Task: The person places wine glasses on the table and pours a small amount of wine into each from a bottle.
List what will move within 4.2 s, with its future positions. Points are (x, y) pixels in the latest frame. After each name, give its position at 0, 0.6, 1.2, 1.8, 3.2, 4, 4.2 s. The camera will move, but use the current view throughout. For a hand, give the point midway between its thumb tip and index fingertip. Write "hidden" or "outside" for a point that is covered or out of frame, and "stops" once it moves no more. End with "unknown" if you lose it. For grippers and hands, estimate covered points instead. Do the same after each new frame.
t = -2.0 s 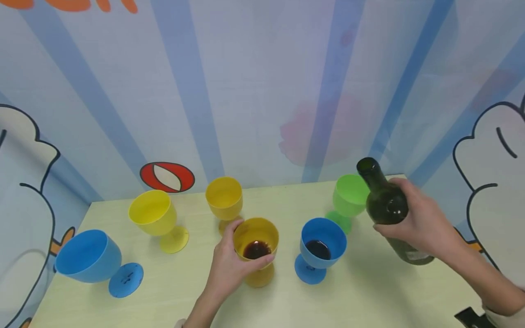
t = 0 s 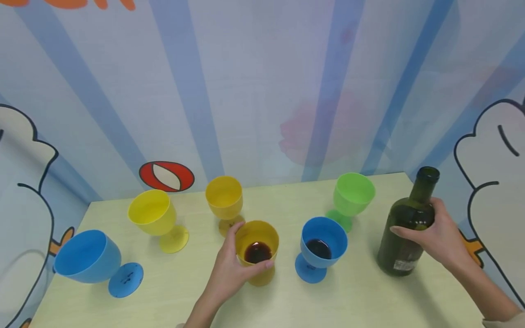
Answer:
left hand: (257, 233) (257, 232) (256, 229) (251, 224) (288, 218) (313, 210) unknown

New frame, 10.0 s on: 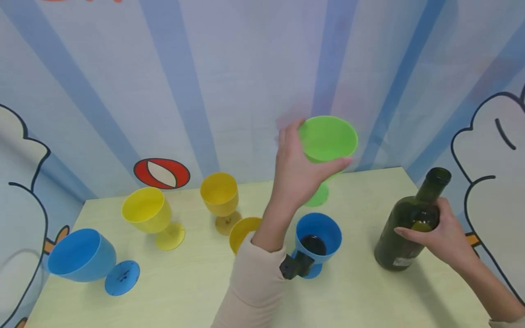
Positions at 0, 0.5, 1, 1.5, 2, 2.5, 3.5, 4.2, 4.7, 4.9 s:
dark green wine bottle: hidden (406, 224) (399, 224) (393, 223) (393, 204) (384, 194) (402, 189) (412, 180) (416, 173) (417, 172)
green plastic goblet: hidden (297, 169) (290, 182) (288, 187) (290, 190) stops

